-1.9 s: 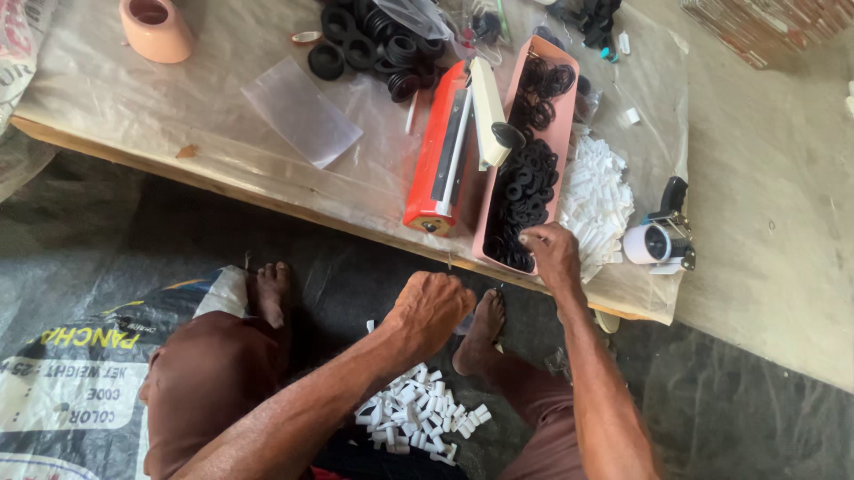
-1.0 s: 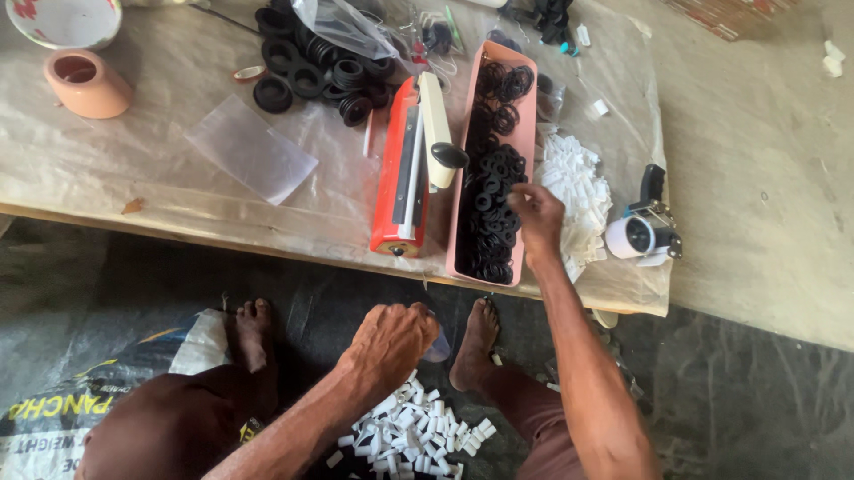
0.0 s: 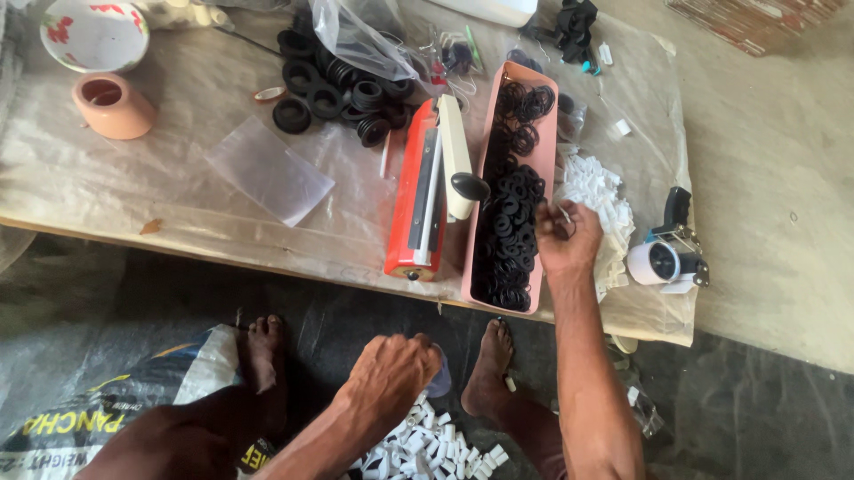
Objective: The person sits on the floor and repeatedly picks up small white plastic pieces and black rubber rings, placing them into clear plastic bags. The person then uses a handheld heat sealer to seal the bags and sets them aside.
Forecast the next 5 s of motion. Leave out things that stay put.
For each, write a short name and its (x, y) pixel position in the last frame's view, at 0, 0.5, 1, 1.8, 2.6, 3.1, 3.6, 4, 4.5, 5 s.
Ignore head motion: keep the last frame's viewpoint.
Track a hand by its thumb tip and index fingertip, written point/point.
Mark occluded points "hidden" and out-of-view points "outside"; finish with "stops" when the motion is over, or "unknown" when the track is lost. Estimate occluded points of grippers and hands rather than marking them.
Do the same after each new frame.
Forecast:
clear plastic bag: (438, 373) (431, 358) (423, 350) (444, 363) (453, 354) (456, 360) (453, 364) (444, 383) (455, 359) (460, 349)
bunch of black rubber rings: (560, 224) hidden hidden (537, 352) (478, 386) (459, 390) hidden hidden hidden hidden
left hand: (410, 369)/(425, 351) (405, 371)/(404, 353) (399, 357)/(406, 340) (433, 360)/(453, 340) (431, 380)/(446, 361) (431, 373)/(449, 351) (442, 371)/(456, 360) (426, 379)/(450, 367) (435, 358)/(452, 343) (434, 358)/(458, 324)
right hand: (577, 209)/(567, 210) (524, 146)/(530, 141) (545, 138)/(549, 146) (619, 337)/(541, 302) (527, 352)/(478, 364) (492, 367)/(458, 362) (467, 381)/(455, 378) (464, 386)/(451, 381) (609, 297)/(612, 282) (569, 276)/(580, 286)

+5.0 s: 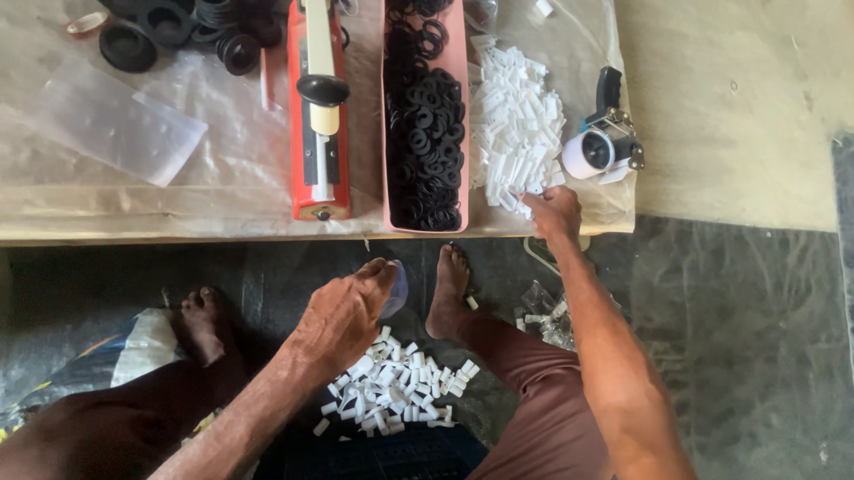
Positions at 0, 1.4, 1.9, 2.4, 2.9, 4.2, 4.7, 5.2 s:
clear plastic bag: (395, 289) (349, 295) (345, 301) (330, 309) (379, 317) (339, 320) (344, 325) (380, 318)
bunch of small white plastic pieces: (528, 203) (412, 336) (404, 326) (396, 350) (387, 330) hidden hidden hidden
thick black rubber bushing: (239, 53) (239, 53) (239, 53) (239, 53) (239, 53) (254, 64) (230, 93) (413, 375)
left hand: (368, 302)/(390, 263) (372, 335)/(377, 309) (393, 342)/(380, 313) (385, 334)/(382, 314) (382, 330)/(380, 309) (384, 358)/(385, 324) (389, 355)/(390, 337) (370, 329)/(384, 303)
right hand: (522, 196)/(536, 205) (404, 338)/(390, 319) (391, 340)/(383, 323) (393, 342)/(364, 325) (380, 342)/(367, 315) (262, 61)/(272, 74) (239, 94)/(260, 110) (452, 362)/(428, 311)

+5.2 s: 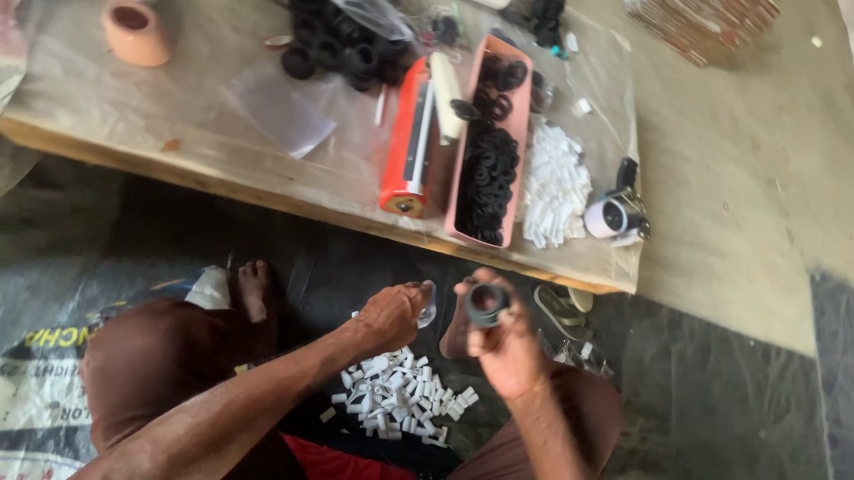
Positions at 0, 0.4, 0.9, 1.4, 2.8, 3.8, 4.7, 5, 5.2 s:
clear plastic bag: (424, 305) (435, 300) (424, 303) hidden (424, 299) (460, 322) (459, 362) (471, 409) (494, 461)
bunch of small white plastic pieces: hidden hidden hidden hidden hidden hidden (428, 372) (441, 419) (445, 439)
thick black rubber bushing: (486, 303) (455, 319) (442, 322) (432, 334) hidden (475, 326) (486, 384) (501, 458) outside
left hand: (416, 312)/(430, 294) (424, 315)/(439, 287) (409, 320)/(429, 290) (406, 314)/(416, 288) (421, 328)/(442, 298) (443, 331)/(451, 317) (456, 339)/(466, 330) (472, 400)/(471, 391) (487, 446)/(501, 439)
right hand: (505, 315)/(484, 281) (456, 336)/(449, 303) (433, 331)/(444, 299) (427, 306)/(432, 283) (438, 320)/(441, 303) (480, 306)/(484, 302) (482, 384)/(492, 359) (504, 418)/(500, 407) (535, 455)/(532, 442)

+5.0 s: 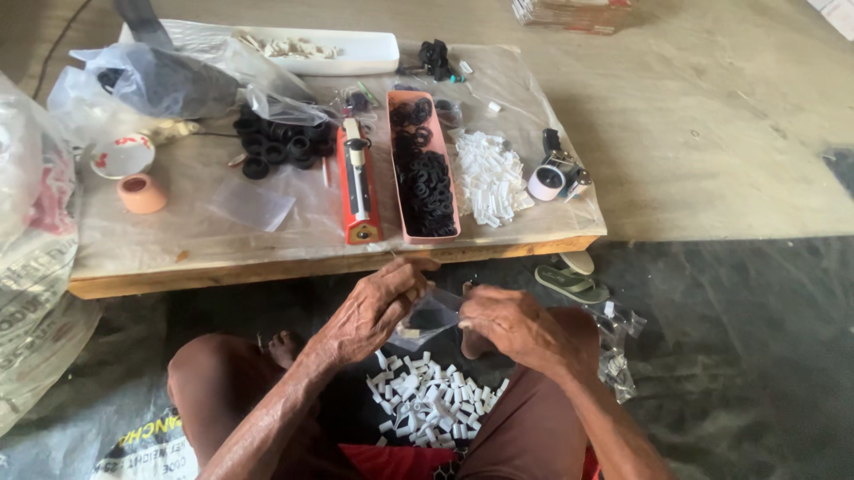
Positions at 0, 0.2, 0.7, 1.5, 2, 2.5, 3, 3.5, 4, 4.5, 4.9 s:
clear plastic bag: (428, 317) (441, 334) (449, 355) (468, 334) (469, 343) (451, 323) (438, 333) (432, 323) (386, 226) (371, 193) (370, 196)
bunch of small white plastic pieces: (408, 331) (413, 340) (425, 365) (444, 359) (453, 356) (427, 321) (415, 329) (412, 327) (364, 223) (354, 187) (352, 187)
thick black rubber bushing: (430, 317) (444, 334) (456, 354) (465, 346) (470, 342) (466, 335) (450, 340) (442, 331) (389, 225) hidden hidden
left hand: (410, 297)/(412, 295) (418, 312)/(425, 305) (422, 349)/(423, 338) (446, 321)/(444, 316) (432, 344)/(432, 344) (403, 343)/(411, 314) (430, 348)/(419, 315) (420, 339)/(406, 307) (380, 225)/(374, 217) (368, 186)/(355, 183) (368, 184)/(350, 186)
right hand: (467, 326)/(463, 320) (480, 329)/(478, 323) (493, 348)/(488, 336) (474, 349)/(475, 321) (493, 320)/(491, 320) (495, 299)/(493, 316) (483, 307)/(474, 320) (465, 302)/(461, 309) (415, 210)/(418, 225) (433, 129)/(427, 146) (341, 125)/(352, 91)

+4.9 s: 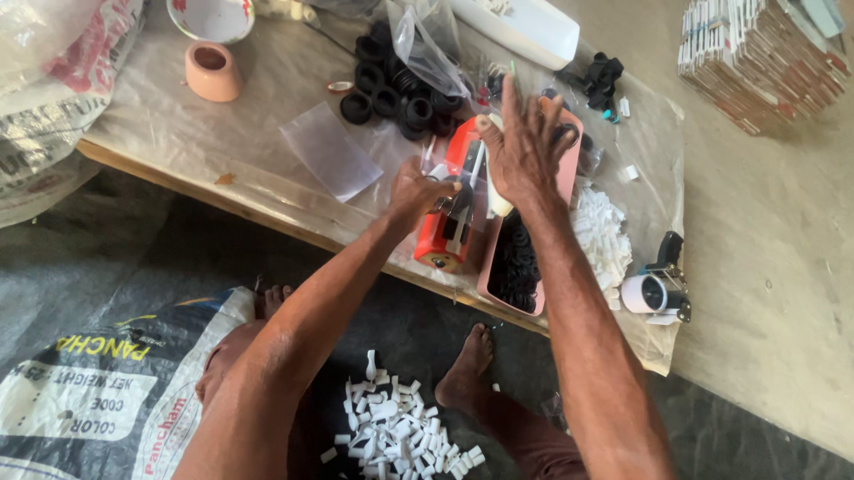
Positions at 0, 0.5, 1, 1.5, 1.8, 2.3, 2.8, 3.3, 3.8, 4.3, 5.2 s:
clear plastic bag: (451, 195) (447, 190) (453, 189) (458, 190) (454, 189) (445, 186) (433, 204) (485, 358) (479, 351) (480, 349) (587, 357)
bunch of small white plastic pieces: (438, 173) hidden hidden hidden hidden hidden (422, 185) (463, 334) (461, 332) (464, 326) (584, 354)
thick black rubber bushing: hidden hidden hidden hidden hidden hidden (434, 208) (486, 360) (484, 355) (482, 353) (604, 381)
red heat sealer with cream lever: (467, 193) (460, 195) (467, 192) (471, 189) (469, 188) (463, 194) (465, 202) (481, 204) stops
left hand: (459, 184)/(434, 168) (453, 186)/(430, 172) (455, 181)/(432, 169) (460, 181)/(435, 168) (458, 180)/(432, 171) (456, 187)/(427, 173) (426, 194)/(413, 171) (484, 371)/(473, 314) (484, 369)/(472, 314) (486, 364)/(472, 313) (406, 297)/(400, 281)
right hand: (483, 113)/(518, 74) (467, 165)/(499, 131) (467, 172)/(497, 152) (469, 171)/(513, 148) (465, 175)/(507, 151) (458, 177)/(501, 156) (528, 143)/(566, 108) (579, 408)/(519, 342) (516, 363)/(515, 354) (536, 352)/(525, 350) (639, 385)/(638, 371)

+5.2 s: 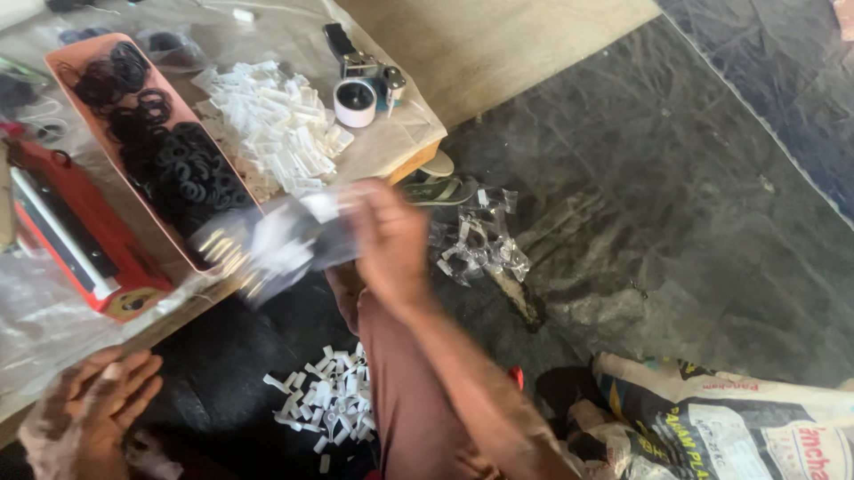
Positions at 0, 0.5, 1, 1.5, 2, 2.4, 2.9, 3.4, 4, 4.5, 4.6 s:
clear plastic bag: (283, 243) (505, 249) hidden hidden hidden hidden hidden hidden hidden hidden hidden
clear plastic bag: outside outside outside outside outside outside (28, 235) outside (171, 382) (160, 363) (151, 361)
left hand: (110, 370)/(112, 355) (86, 374)/(95, 360) outside outside (57, 311)/outside (65, 297)/(26, 311) (69, 242)/(40, 218) outside (120, 389)/(156, 380) (112, 371)/(144, 358) (106, 369)/(139, 354)
right hand: (355, 208)/(342, 200) (530, 248)/(523, 244) (517, 227)/(507, 222) (221, 407)/(203, 385) (255, 384)/(242, 372) (255, 380)/(238, 367) (249, 380)/(227, 364) (243, 382)/(235, 363) (216, 365)/(200, 339) (227, 342)/(216, 348) (237, 324)/(216, 343)

